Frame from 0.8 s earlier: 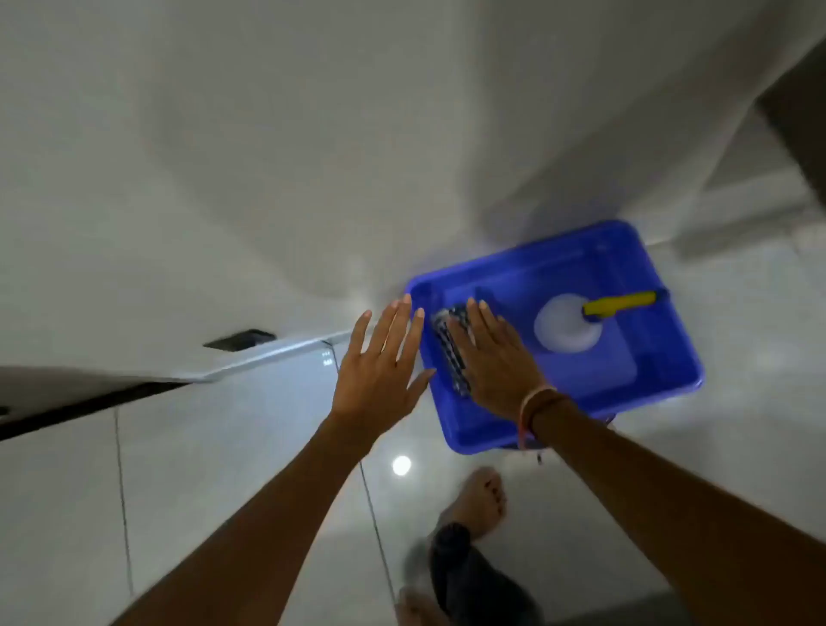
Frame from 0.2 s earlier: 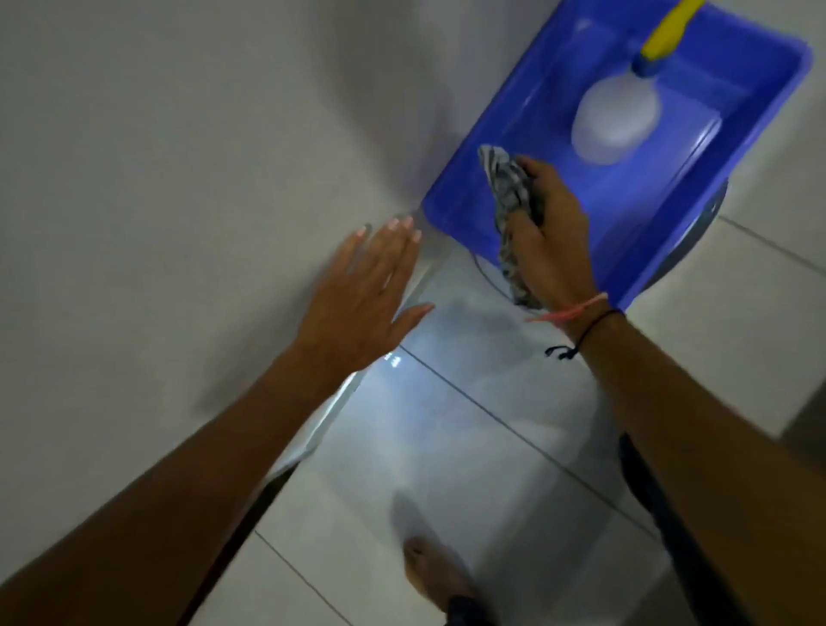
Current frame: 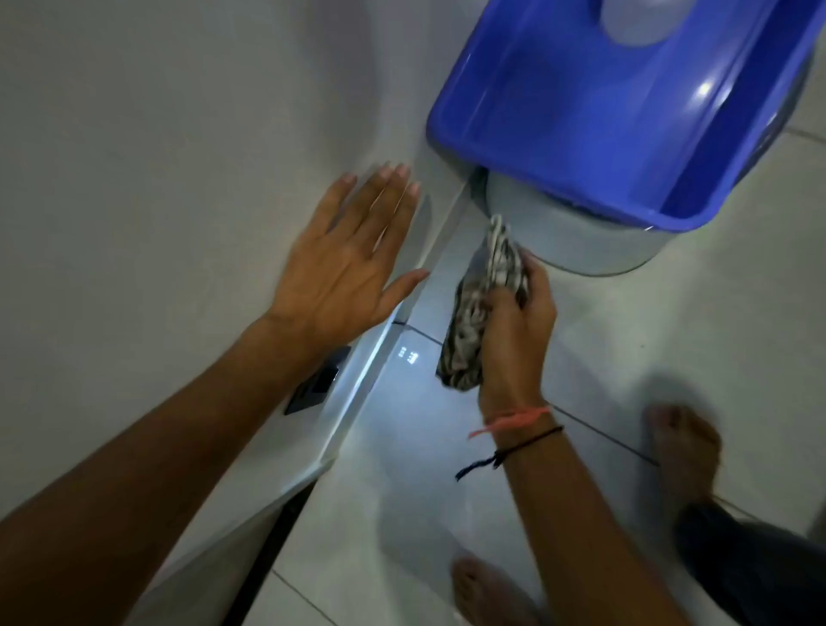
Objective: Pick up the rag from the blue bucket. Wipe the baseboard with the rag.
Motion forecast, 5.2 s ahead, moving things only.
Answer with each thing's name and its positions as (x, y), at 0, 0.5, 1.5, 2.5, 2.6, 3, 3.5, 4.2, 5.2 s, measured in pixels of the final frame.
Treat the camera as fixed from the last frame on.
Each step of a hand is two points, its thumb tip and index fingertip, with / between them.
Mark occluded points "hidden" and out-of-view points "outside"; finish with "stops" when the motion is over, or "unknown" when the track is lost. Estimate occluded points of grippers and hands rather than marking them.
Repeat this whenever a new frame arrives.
checkered cloth rag: (480, 305) (422, 301) (426, 279) (424, 295) (399, 342) (442, 256) (420, 301) (358, 429) (383, 366)
left hand: (421, 255)/(394, 171) (391, 272)/(413, 222) (401, 270)/(429, 214) (407, 262)/(437, 206) (406, 264)/(435, 207) (407, 271)/(436, 213) (357, 338)/(332, 293) (301, 411)/(271, 379) (299, 413)/(272, 384)
right hand: (496, 286)/(501, 251) (427, 303)/(431, 282) (405, 279)/(435, 258) (409, 286)/(434, 254) (382, 348)/(406, 311) (429, 234)/(454, 216) (411, 278)/(425, 258) (330, 451)/(353, 395) (373, 355)/(396, 325)

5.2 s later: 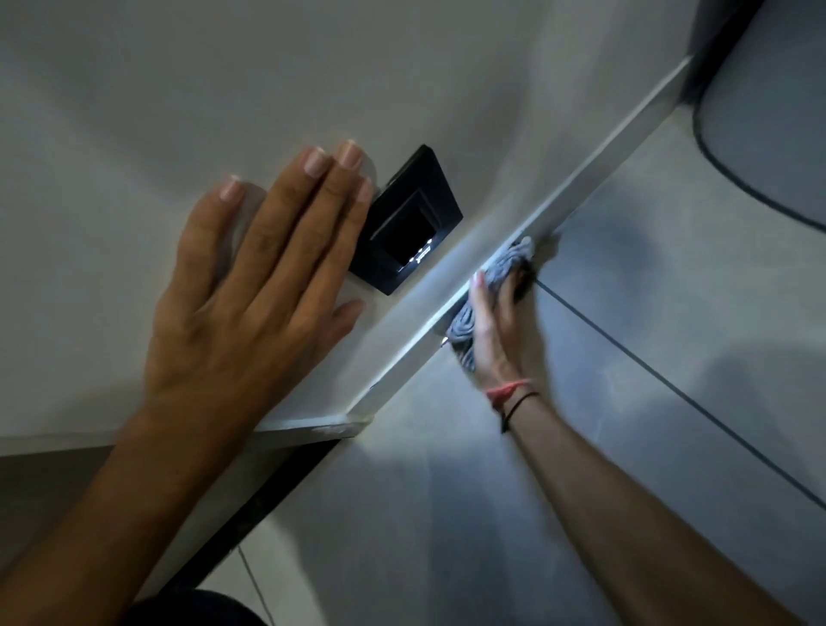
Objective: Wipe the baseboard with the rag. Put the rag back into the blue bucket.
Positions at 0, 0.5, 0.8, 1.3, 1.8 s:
checkered cloth rag: (483, 299) (429, 361) (393, 394) (398, 388) (610, 206)
left hand: (351, 281)/(328, 175) (346, 281)/(330, 179) (348, 282)/(328, 177) (347, 280)/(326, 178) (553, 28)/(527, 67)
right hand: (479, 266)/(515, 251) (410, 344)/(454, 311) (373, 375)/(404, 343) (378, 367)/(425, 336) (649, 192)/(617, 155)

